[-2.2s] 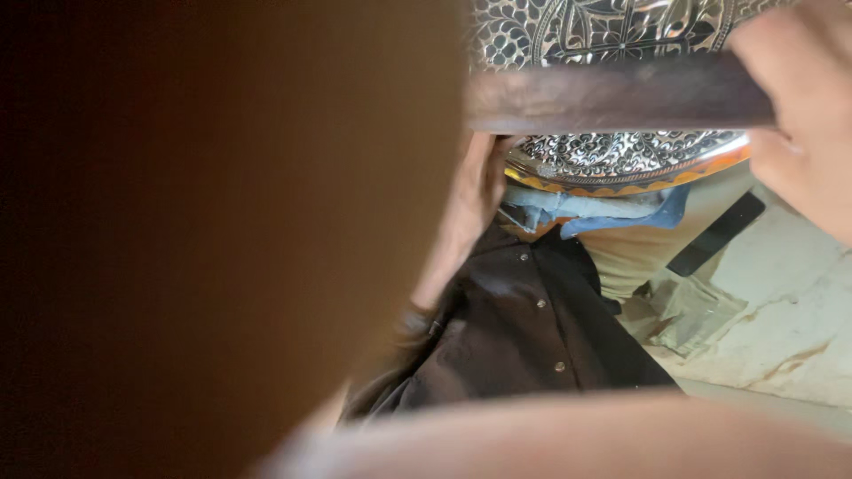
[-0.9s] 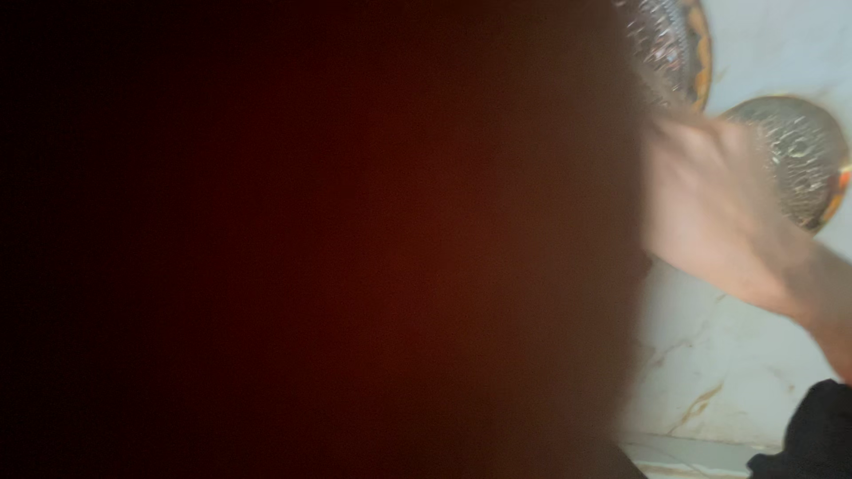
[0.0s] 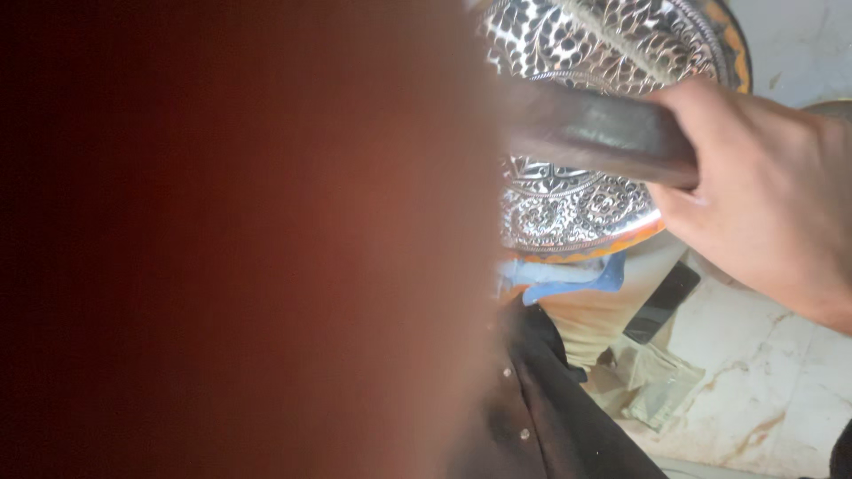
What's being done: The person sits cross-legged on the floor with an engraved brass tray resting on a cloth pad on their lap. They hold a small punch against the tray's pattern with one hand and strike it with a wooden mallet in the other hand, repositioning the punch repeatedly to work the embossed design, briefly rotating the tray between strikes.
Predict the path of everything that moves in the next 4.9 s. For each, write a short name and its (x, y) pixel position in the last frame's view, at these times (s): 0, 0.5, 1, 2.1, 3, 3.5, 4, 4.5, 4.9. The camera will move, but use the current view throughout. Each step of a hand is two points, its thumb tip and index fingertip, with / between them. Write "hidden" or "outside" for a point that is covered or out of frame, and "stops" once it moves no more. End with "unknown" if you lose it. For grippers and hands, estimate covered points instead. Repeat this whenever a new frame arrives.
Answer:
dark wooden mallet: (646, 140) (613, 188) (670, 163) (724, 153) (685, 169) (699, 166) (694, 173) (692, 169) (712, 153)
small metal punch: hidden (470, 192) (527, 182) hidden hidden (586, 177) (584, 186) (584, 182) (578, 174)
left hand: (461, 219)/(465, 196) (468, 209)/(465, 187) (531, 200)/(531, 171) (572, 192)/(582, 163) (574, 197)/(583, 177) (576, 195)/(587, 172) (580, 193)/(586, 173) (575, 193)/(586, 169) (572, 188)/(575, 174)
right hand: (651, 172)/(657, 131) (659, 203)/(655, 174) (705, 193)/(710, 161) (744, 172)/(749, 122) (727, 184)/(727, 154) (742, 185)/(742, 164) (734, 188)/(740, 166) (736, 191)/(742, 169) (731, 178)/(743, 156)

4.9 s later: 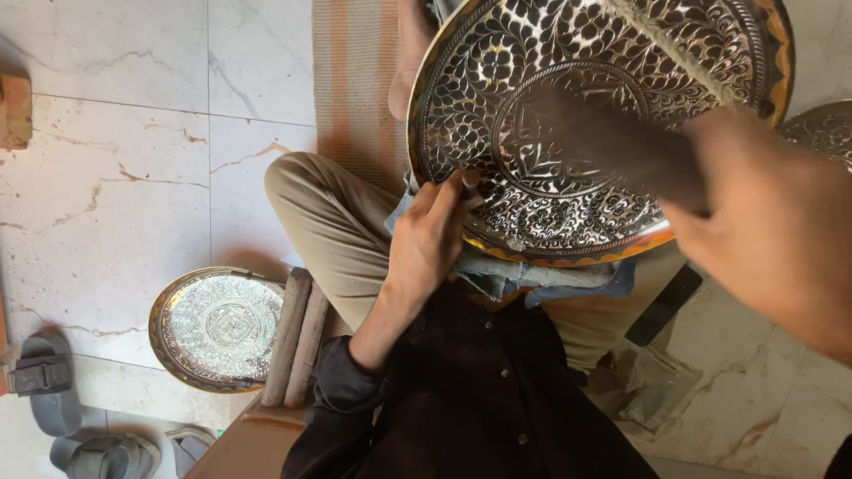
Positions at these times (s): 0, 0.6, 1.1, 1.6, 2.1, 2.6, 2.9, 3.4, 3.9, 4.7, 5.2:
dark wooden mallet: (650, 157) (646, 197) (663, 176) (633, 204) (628, 202) (655, 187) (627, 208) (635, 208) (663, 227) (749, 212) (744, 210)
small metal punch: (470, 182) (482, 180) (480, 180) (478, 180) (472, 186) (487, 177) (478, 180) (448, 185) (416, 190) (391, 122) (374, 115)
left hand: (464, 203)/(462, 183) (456, 211)/(477, 171) (470, 203)/(475, 171) (471, 202)/(473, 167) (473, 203)/(474, 171) (470, 202)/(476, 170) (468, 202)/(480, 165) (466, 203)/(476, 176) (439, 176)/(429, 167) (412, 130)/(393, 101) (404, 112)/(387, 88)
right hand: (679, 199)/(698, 163) (668, 228)/(690, 189) (671, 226)/(691, 189) (672, 225)/(683, 180) (662, 226)/(687, 193) (671, 232)/(686, 195) (675, 231)/(688, 189) (675, 232)/(689, 185) (709, 256)/(718, 205) (687, 230)/(730, 237) (691, 229)/(731, 228)

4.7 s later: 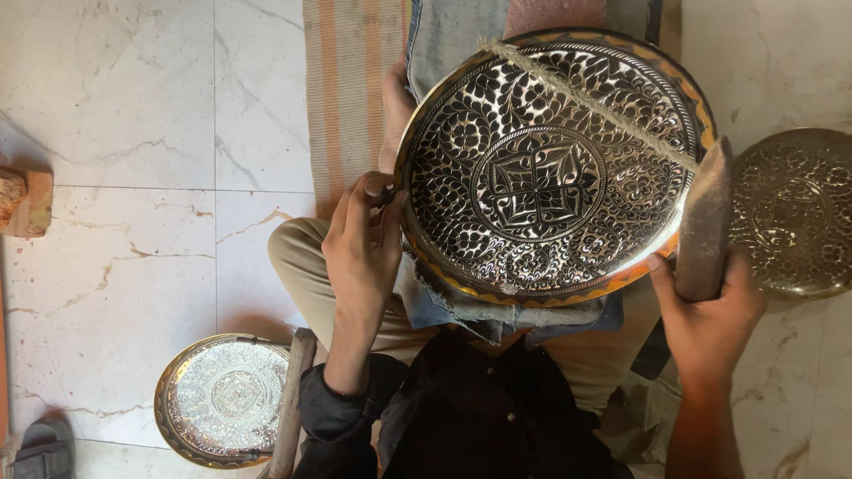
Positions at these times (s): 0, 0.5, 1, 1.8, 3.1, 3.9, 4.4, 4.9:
dark wooden mallet: (703, 239) (698, 238) (735, 188) (788, 292) (661, 232) (632, 260) (637, 255) (643, 263)
small metal punch: (379, 194) (365, 190) (380, 213) (429, 249) (486, 234) (478, 233) (486, 222) (479, 226)
left hand: (398, 198)/(380, 177) (390, 185)/(374, 168) (404, 221)/(382, 206) (453, 250)/(443, 230) (485, 251)/(484, 221) (479, 250)/(483, 225) stops
right hand: (653, 260)/(692, 264) (656, 259)/(691, 256) (687, 221)/(736, 215) (706, 296)/(728, 291) (662, 281)/(679, 239) (681, 282)/(694, 249) stops

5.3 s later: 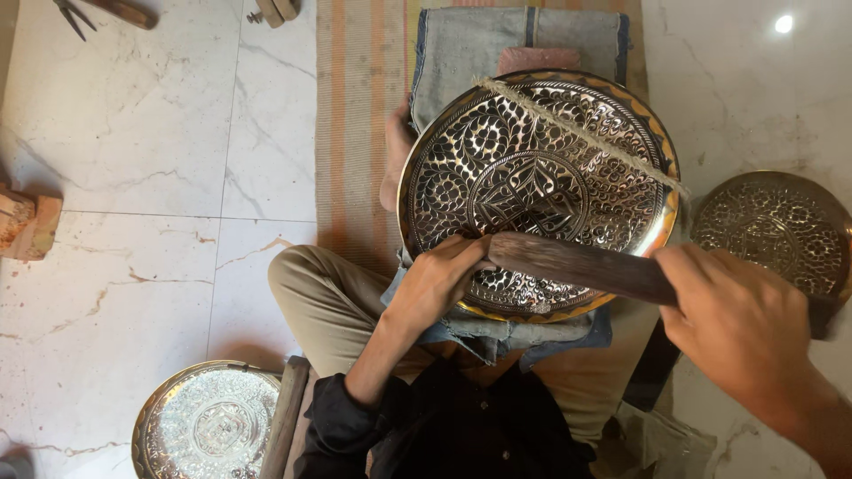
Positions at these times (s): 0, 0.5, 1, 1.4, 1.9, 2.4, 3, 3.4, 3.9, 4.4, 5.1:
dark wooden mallet: (636, 277) (628, 285) (638, 274) (669, 298) (713, 285) (687, 281) (689, 278) (712, 273) (675, 288) (671, 299) (693, 283)
small metal punch: (485, 247) (495, 253) (498, 246) (512, 242) (522, 240) (524, 238) (529, 236) (532, 236) (536, 242) (522, 244) (526, 241)
left hand: (480, 265)/(488, 243) (468, 269)/(493, 239) (483, 261)/(497, 232) (504, 261)/(516, 238) (499, 261)/(521, 235) (492, 253)/(525, 232) (489, 255)/(526, 234) (493, 248)/(526, 237) (491, 251)/(529, 237) (492, 254)/(518, 239) (483, 256)/(515, 245)
right hand: (658, 304)/(665, 264) (674, 318)/(682, 285) (659, 287)/(666, 258) (676, 325)/(696, 300) (666, 300)/(690, 290) (683, 304)/(710, 291) (669, 306)/(688, 284) (677, 312)/(699, 298) (695, 308)/(718, 306) (681, 322)/(707, 319) (684, 309)/(704, 310)

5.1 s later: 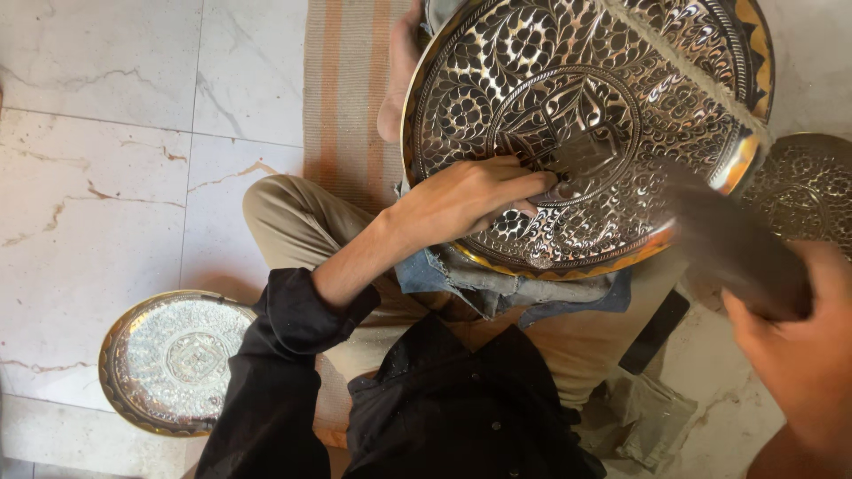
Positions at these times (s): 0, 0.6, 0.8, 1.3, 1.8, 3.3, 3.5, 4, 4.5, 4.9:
dark wooden mallet: (743, 253) (715, 264) (707, 264) (747, 268) (730, 260) (750, 266) (752, 266) (677, 252) (745, 279) (746, 266)
left hand: (497, 200)/(541, 188) (502, 197)/(546, 185) (502, 200)/(548, 182) (516, 201)/(554, 183) (520, 200)/(559, 187) (486, 199)/(530, 188) (487, 200)/(530, 189) (488, 208)/(533, 189) (491, 207)/(541, 185) (493, 200)/(541, 184)
right hand: (725, 282)/(749, 285) (718, 289)/(732, 289) (712, 292)/(725, 295) (708, 296)/(723, 290) (728, 292)/(742, 294) (713, 288)/(730, 283) (714, 295)/(736, 299) (714, 291)/(739, 291) (702, 287)/(725, 285) (716, 291)/(730, 297)

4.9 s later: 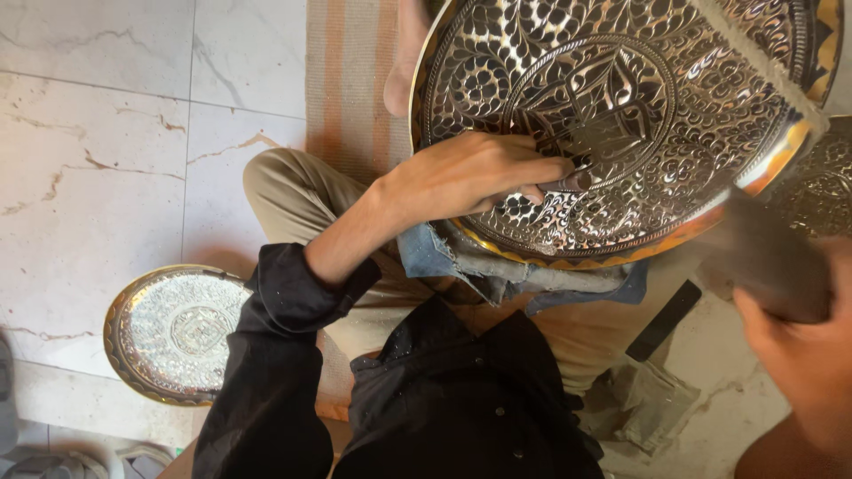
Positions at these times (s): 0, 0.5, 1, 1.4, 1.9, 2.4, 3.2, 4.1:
dark wooden mallet: (775, 259) (707, 258) (698, 283) (801, 338) (811, 290) (746, 279) (743, 274) (805, 284)
small metal punch: (571, 181) (575, 186) (558, 148) (556, 200) (568, 206) stops
left hand: (507, 182)/(562, 166) (514, 171)/(566, 171) (536, 170)/(563, 148) (528, 211)/(561, 200) (514, 216)/(566, 194) (506, 218)/(559, 195) (507, 221)/(559, 196) (507, 220)/(558, 205)
right hand: (739, 285)/(754, 291) (739, 296)/(765, 287) (718, 320)/(749, 304) (694, 317)/(723, 326) (716, 309)/(733, 314) (737, 303)/(771, 290) (735, 303)/(769, 287) (722, 305)/(744, 306)

